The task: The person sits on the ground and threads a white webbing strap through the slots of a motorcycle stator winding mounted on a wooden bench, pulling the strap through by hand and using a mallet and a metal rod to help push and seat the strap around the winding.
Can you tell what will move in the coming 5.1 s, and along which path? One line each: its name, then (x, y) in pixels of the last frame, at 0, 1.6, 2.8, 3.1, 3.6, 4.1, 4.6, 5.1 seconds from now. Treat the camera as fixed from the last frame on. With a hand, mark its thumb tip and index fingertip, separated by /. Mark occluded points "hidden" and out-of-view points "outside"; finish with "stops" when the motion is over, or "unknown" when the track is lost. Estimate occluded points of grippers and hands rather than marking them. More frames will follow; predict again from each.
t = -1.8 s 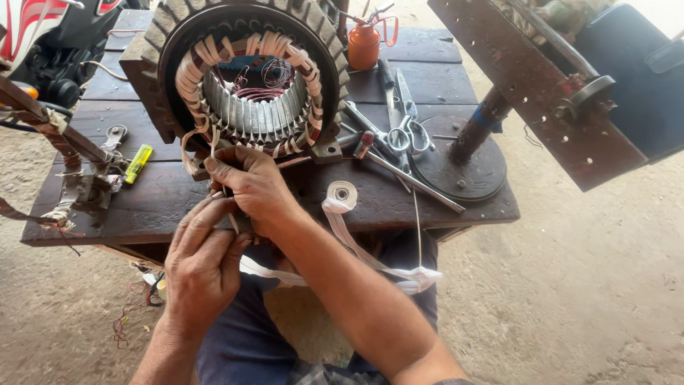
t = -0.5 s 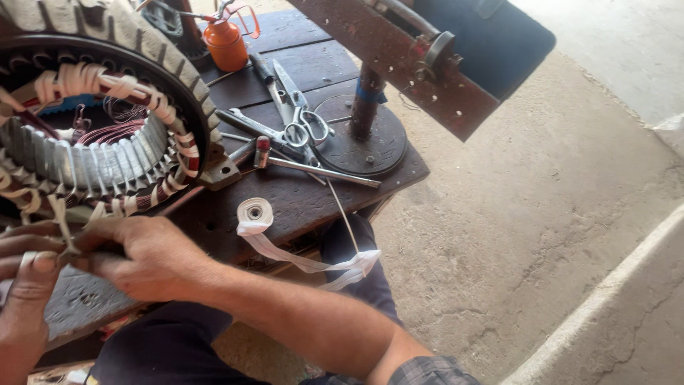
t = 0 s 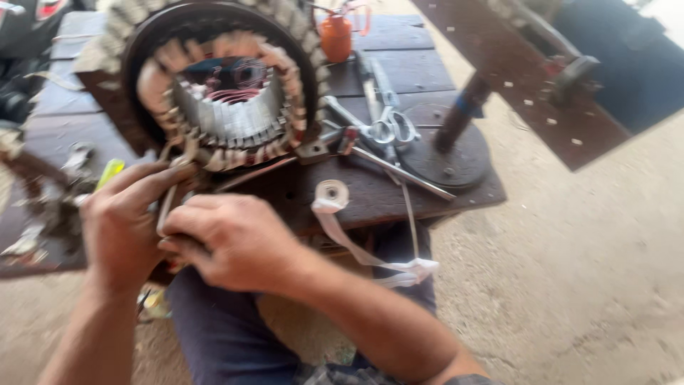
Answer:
white webbing strap: (369, 263) (260, 239) (235, 275) (244, 268) (222, 276) (237, 282) (260, 285) (257, 281)
left hand: (191, 179)/(187, 161) (165, 167)/(167, 150) (190, 196)/(196, 192) (192, 189)/(194, 174) (174, 176)/(178, 161) (188, 192)/(158, 143) (195, 147)/(185, 143) (187, 143)/(186, 141)
right hand: (169, 249)/(174, 236) (170, 177)/(133, 134) (187, 133)/(185, 135) (191, 113)/(188, 110) (147, 114)/(133, 104) (175, 125)/(163, 104) (198, 131)/(189, 115) (200, 140)/(194, 116)

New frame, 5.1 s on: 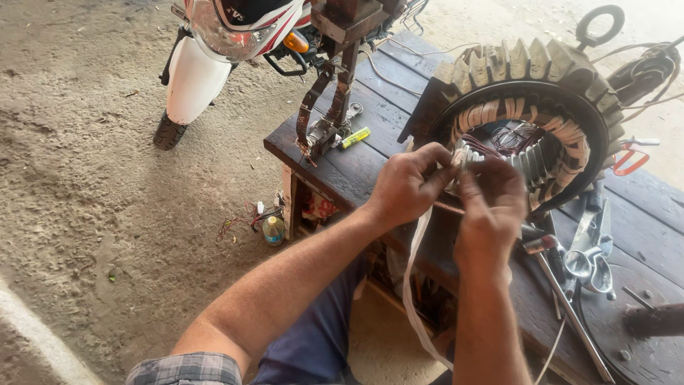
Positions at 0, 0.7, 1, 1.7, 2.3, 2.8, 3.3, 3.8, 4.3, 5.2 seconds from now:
white webbing strap: (408, 294) (437, 300) (443, 302) (444, 295) (458, 281) (448, 259) (462, 257) (461, 275) (410, 272) (416, 295)
left hand: (452, 168)/(450, 166) (430, 187)/(432, 184) (427, 188)/(433, 184) (435, 161)/(434, 164) (412, 154)/(409, 154) (437, 160)/(439, 172) (437, 185)/(429, 175) (438, 180)/(425, 176) (424, 158)/(417, 158) (427, 184)/(419, 174)
right hand: (464, 174)/(477, 158) (442, 185)/(435, 166) (446, 174)/(443, 160) (449, 166)/(455, 152) (493, 185)/(500, 189) (532, 195)/(503, 202) (507, 177)/(494, 193) (506, 192)/(498, 208) (400, 300)/(410, 294) (588, 271)/(601, 274)

